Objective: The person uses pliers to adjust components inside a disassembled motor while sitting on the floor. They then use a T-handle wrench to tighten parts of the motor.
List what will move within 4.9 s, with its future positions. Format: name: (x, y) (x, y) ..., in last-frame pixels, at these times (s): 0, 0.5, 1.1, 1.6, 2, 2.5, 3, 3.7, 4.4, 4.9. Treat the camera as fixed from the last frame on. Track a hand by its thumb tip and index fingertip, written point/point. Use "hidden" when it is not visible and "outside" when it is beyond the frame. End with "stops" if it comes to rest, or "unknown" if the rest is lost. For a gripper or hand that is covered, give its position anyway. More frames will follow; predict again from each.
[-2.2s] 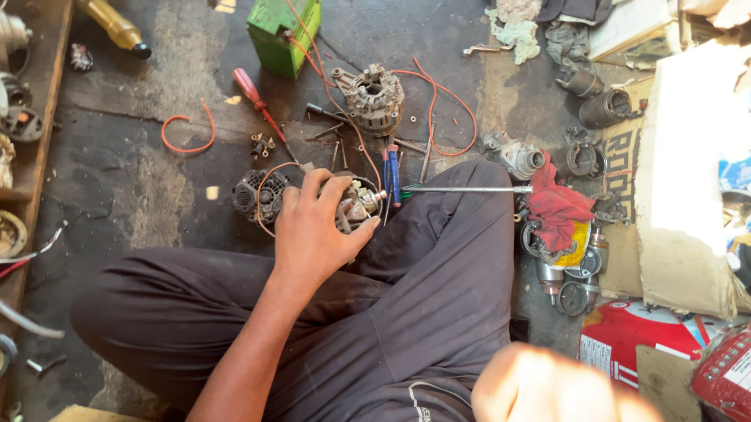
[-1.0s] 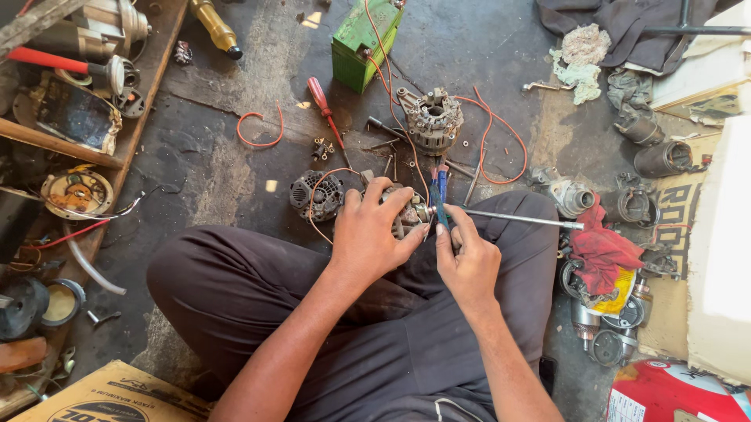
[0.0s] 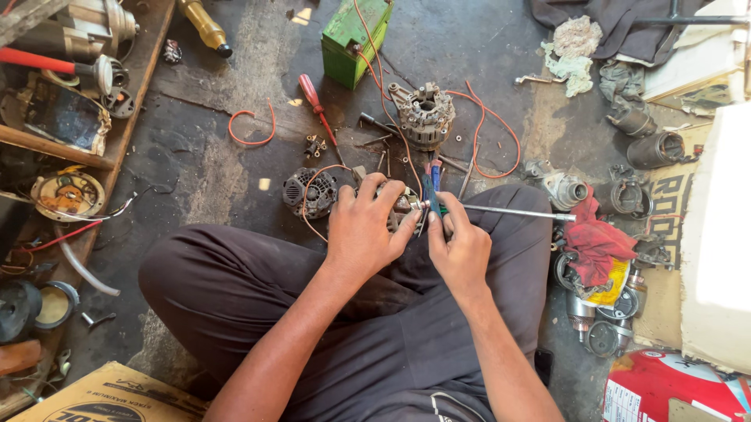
flat blue blade: (432, 199) (431, 201) (433, 210) (433, 211) (435, 210) (434, 210) (433, 205) (434, 216) (431, 202) (430, 204)
left hand: (417, 217)/(400, 185) (416, 227)/(399, 187) (414, 227)/(397, 187) (416, 221)/(400, 185) (418, 235)/(396, 189) (416, 228)/(399, 190) (417, 226)/(401, 188) (416, 222)/(399, 188) (419, 225)/(402, 189) (416, 230)/(399, 188)

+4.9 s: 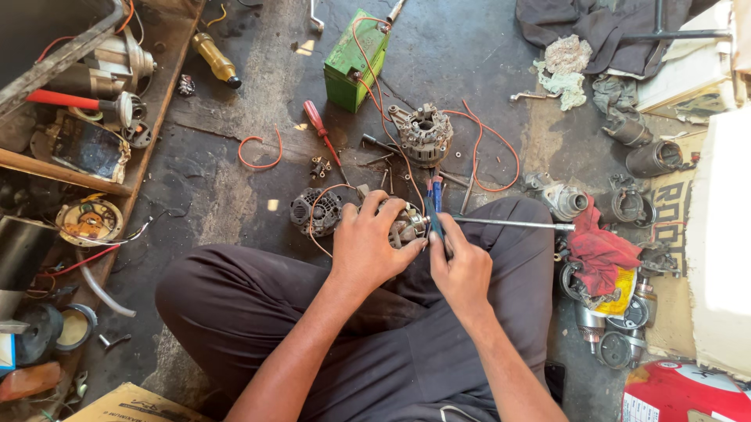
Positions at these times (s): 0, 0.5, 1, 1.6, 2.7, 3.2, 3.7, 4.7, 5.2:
flat blue blade: (433, 218) (436, 221) (437, 228) (437, 228) (434, 220) (436, 223) (436, 228) (438, 236) (434, 229)
right hand: (436, 234)/(439, 213) (436, 235)/(438, 216) (437, 242)/(439, 221) (437, 241)/(439, 220) (434, 232)/(438, 212) (436, 236)/(438, 217) (437, 242)/(439, 222) stops

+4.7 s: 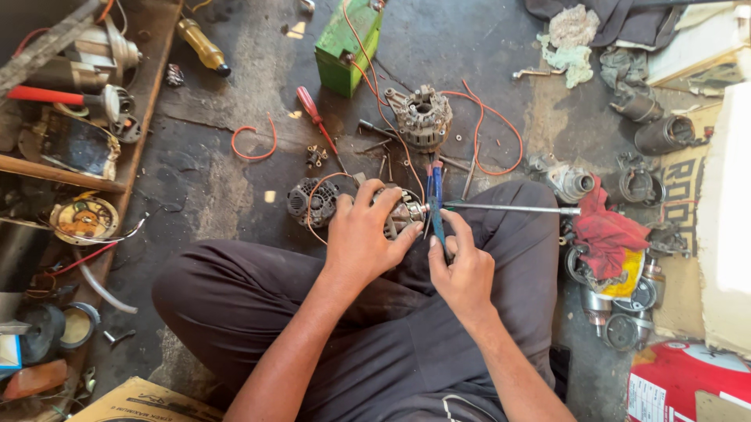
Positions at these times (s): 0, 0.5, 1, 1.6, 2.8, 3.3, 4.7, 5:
flat blue blade: (438, 225) (433, 218) (429, 218) (427, 212) (428, 216) (429, 217) (427, 209) (429, 222)
right hand: (436, 238)/(447, 210) (435, 233)/(440, 206) (432, 235)/(435, 205) (431, 230)/(434, 200) (431, 235)/(436, 206) (431, 230)/(434, 201) (430, 225)/(435, 197) (430, 236)/(436, 207)

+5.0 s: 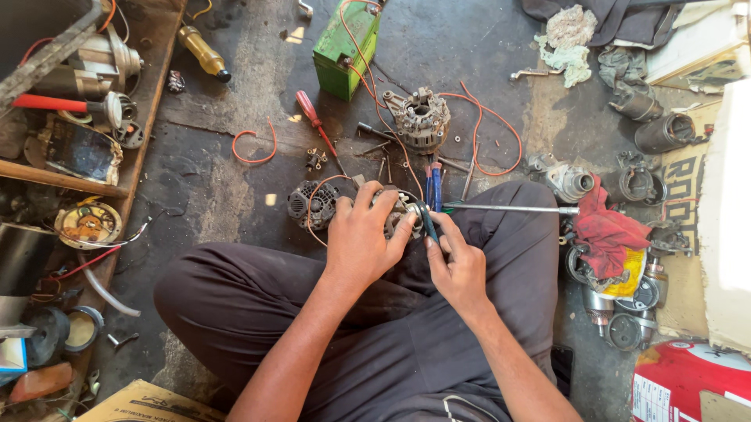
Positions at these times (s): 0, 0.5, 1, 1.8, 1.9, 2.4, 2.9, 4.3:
flat blue blade: (428, 223) (427, 211) (424, 208) (429, 221) (426, 212) stops
left hand: (410, 218)/(396, 194) (409, 218)/(395, 195) (411, 219)/(397, 195) (413, 234)/(395, 196) stops

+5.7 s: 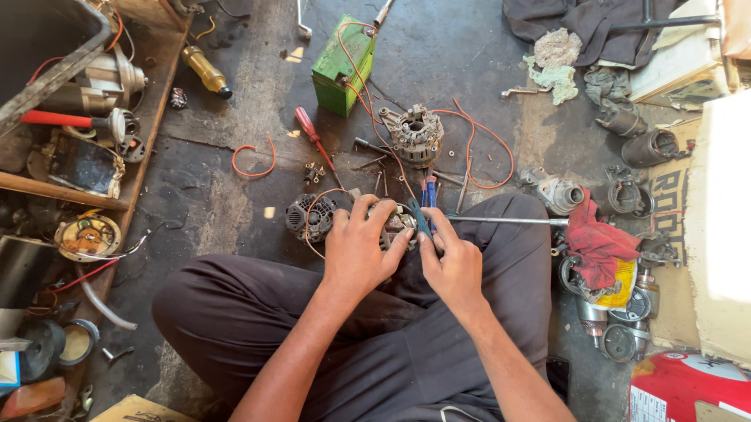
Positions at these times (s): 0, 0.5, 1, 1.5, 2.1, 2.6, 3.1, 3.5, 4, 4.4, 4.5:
alternator half with rotor: (392, 226) (392, 228) (383, 232) (377, 223) (403, 224) (399, 222) stops
grey alternator housing: (414, 135) (414, 135) (414, 135) (414, 135) (414, 135) (414, 135) (411, 125) (453, 120) (507, 230) (521, 232) (522, 229)
flat blue blade: (419, 219) (419, 219) (456, 244) (450, 226) (442, 205) stops
left hand: (409, 234)/(393, 205) (415, 246)/(392, 208) (399, 264)/(374, 210) (392, 242)/(362, 199) (417, 259)/(374, 195) (374, 177)/(368, 161) (378, 174)/(375, 155) (370, 187)/(360, 170) (350, 189)/(363, 182) (372, 200)/(367, 188) (373, 199)/(367, 186)
right hand: (424, 235)/(426, 209) (424, 236)/(426, 210) (461, 262)/(466, 234) (415, 271)/(433, 207) (410, 269)/(415, 204) (434, 227)/(426, 162) (373, 142)/(432, 61) (445, 109)/(477, 83) (540, 267)/(515, 194) (546, 263)/(543, 197) (532, 264)/(552, 196)

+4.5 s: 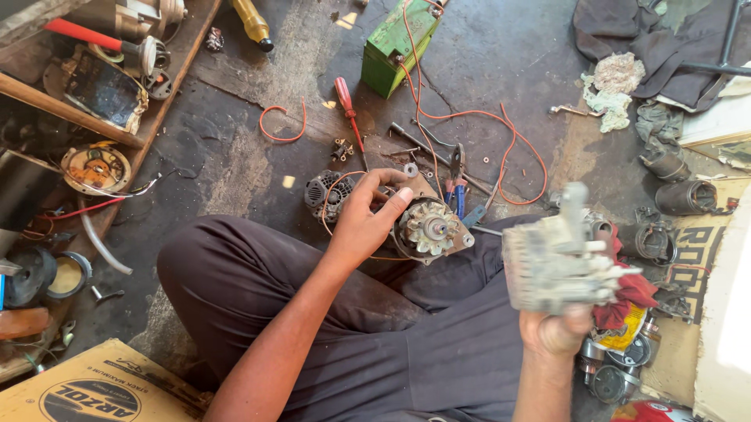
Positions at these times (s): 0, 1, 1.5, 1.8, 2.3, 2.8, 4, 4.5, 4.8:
alternator half with rotor: (426, 224) (397, 227) (397, 227) (397, 227) hidden hidden hidden hidden hidden
grey alternator housing: (560, 260) (447, 231) (439, 229) stops
left hand: (408, 194)/(403, 179) (404, 196)/(416, 190) (400, 193)/(410, 194) (401, 188)/(411, 186) (403, 181)/(413, 179) (413, 157)/(426, 158) (439, 182)/(444, 169) (422, 183)/(424, 172) (434, 174)/(419, 157)
right hand: (571, 302)/(598, 232) (416, 265)/(484, 207) (410, 264)/(498, 204) (407, 264)/(497, 208) (404, 259)/(493, 208) (400, 255)/(492, 218) (403, 251)/(487, 217) (417, 265)/(479, 194) (408, 262)/(466, 202)

